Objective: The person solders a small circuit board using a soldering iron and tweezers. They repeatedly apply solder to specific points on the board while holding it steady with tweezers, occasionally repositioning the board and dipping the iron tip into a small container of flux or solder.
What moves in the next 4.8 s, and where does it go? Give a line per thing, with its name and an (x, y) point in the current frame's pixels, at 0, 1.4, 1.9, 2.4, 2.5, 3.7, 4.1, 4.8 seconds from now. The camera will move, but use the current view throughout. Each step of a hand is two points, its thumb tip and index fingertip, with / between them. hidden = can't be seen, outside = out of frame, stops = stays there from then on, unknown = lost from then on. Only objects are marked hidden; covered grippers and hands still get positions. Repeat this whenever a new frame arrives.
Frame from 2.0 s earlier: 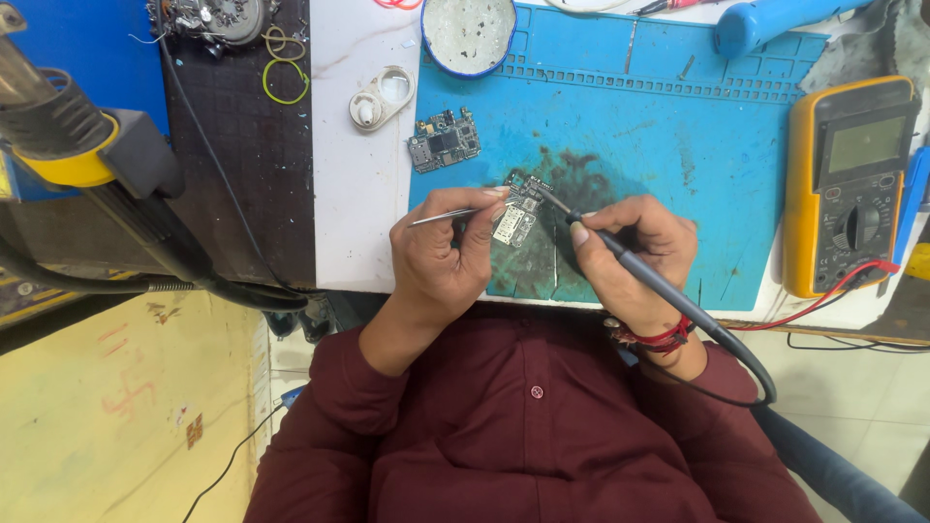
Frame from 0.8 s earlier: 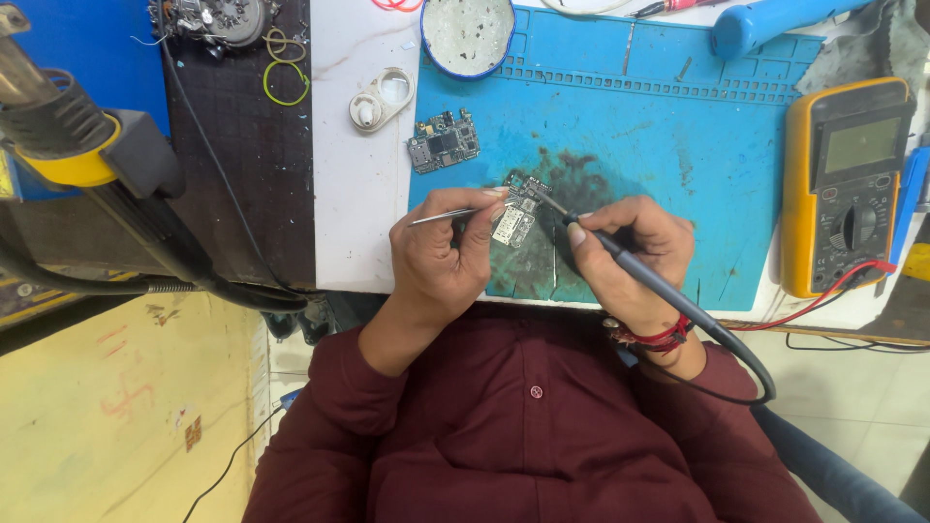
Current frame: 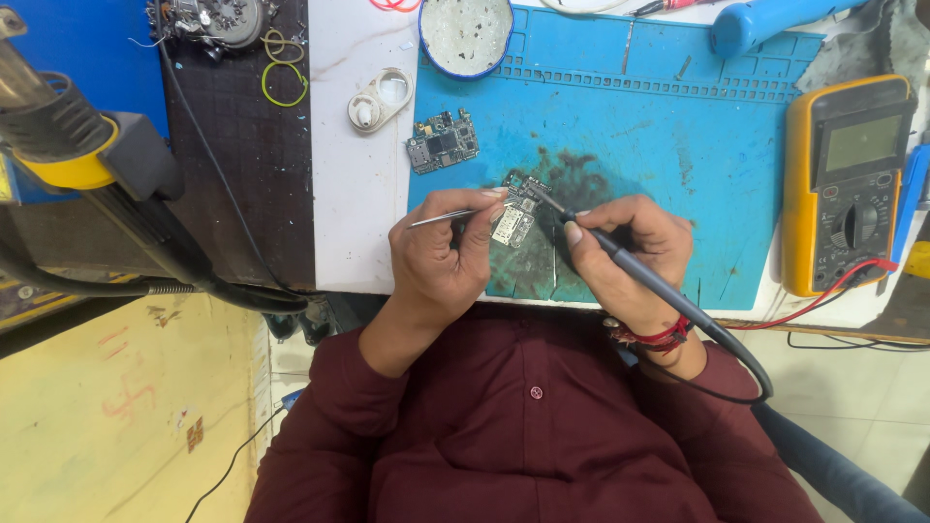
grey-black soldering iron: (620, 259) (621, 261) (620, 260) (620, 263) (620, 260) (545, 214) (546, 203) (580, 217)
metal tweezers: (456, 215) (457, 214) (459, 213) (459, 214) (459, 215) (407, 154) (409, 130) hidden
small circuit board with silver shield: (516, 212) (517, 212) (517, 212) (516, 212) (517, 212) (499, 185) (505, 168) (520, 183)
left hand: (497, 203)/(487, 198) (496, 202)/(486, 194) (497, 205)/(487, 197) (497, 204)/(487, 198) (498, 204)/(488, 199) (441, 144)/(436, 125) (426, 145)/(419, 109) unknown
right hand: (577, 224)/(587, 220) (573, 227)/(583, 222) (572, 228)/(582, 222) (574, 228)/(584, 225) (576, 229)/(585, 226) (534, 209)/(526, 161) (522, 194)/(527, 146) (552, 196)/(567, 167)

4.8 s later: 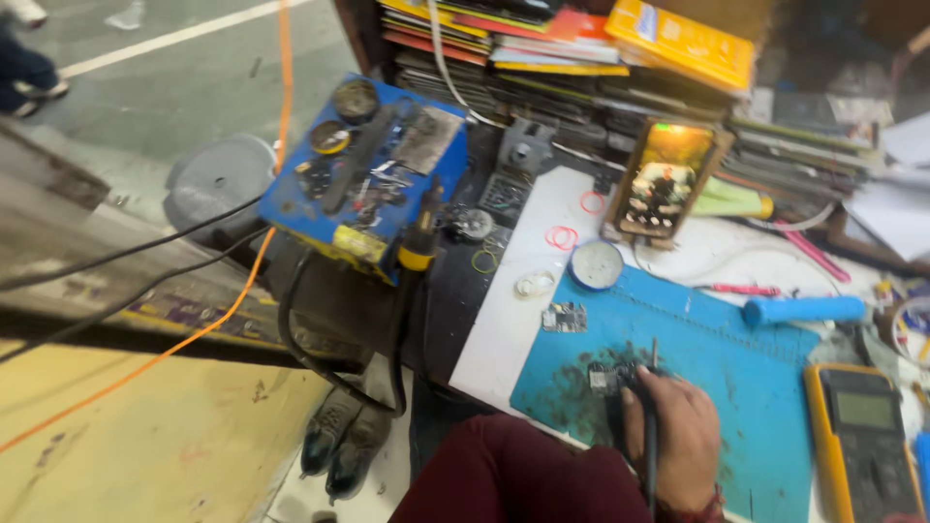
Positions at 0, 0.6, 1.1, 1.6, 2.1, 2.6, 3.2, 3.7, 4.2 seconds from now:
grey-black soldering iron: (650, 418) (624, 416) (633, 423) (669, 431) (654, 424) (563, 357) (572, 360) stops
metal tweezers: hidden hidden outside (536, 412) (537, 355) stops
small circuit board with silver shield: (607, 379) (598, 386) (618, 377) (627, 383) stops
black wired earphone: hidden hidden hidden hidden hidden outside outside (752, 477) outside
right hand: (629, 398)/(644, 377) (602, 413)/(618, 373) (614, 407)/(631, 368) (642, 395)/(663, 370) (647, 411)/(694, 375) outside outside (723, 456)/(742, 444) (700, 459)/(718, 465)

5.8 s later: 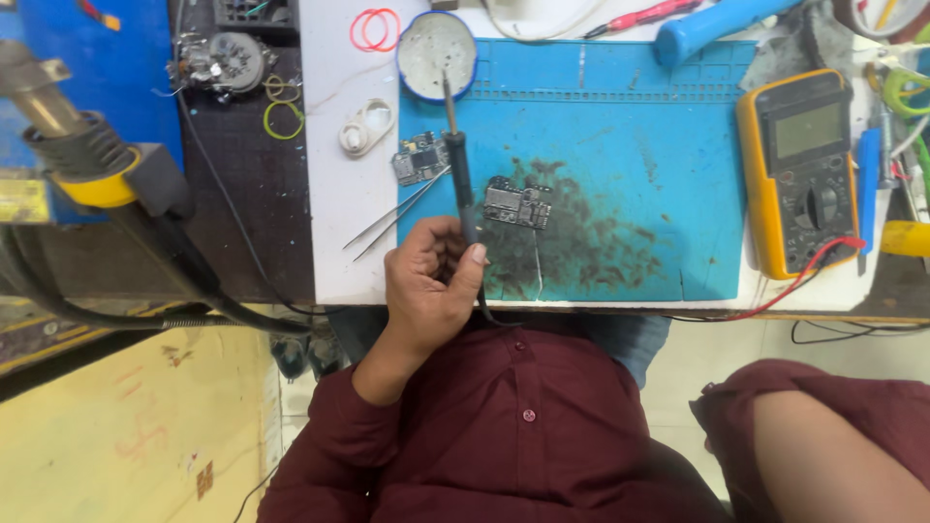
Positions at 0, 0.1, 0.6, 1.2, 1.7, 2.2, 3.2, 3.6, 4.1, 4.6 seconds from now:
grey-black soldering iron: (464, 192) (468, 192) (548, 236) (545, 217) (609, 268) (605, 287) (602, 286) stops
metal tweezers: (397, 214) (397, 214) (397, 214) (399, 211) (396, 214) (445, 232) stops
left hand: (481, 247)/(471, 234) (482, 250)/(473, 237) (543, 302)/(524, 276) (391, 223)/(382, 212) (434, 229)/(414, 202) (476, 228)/(469, 219) stops

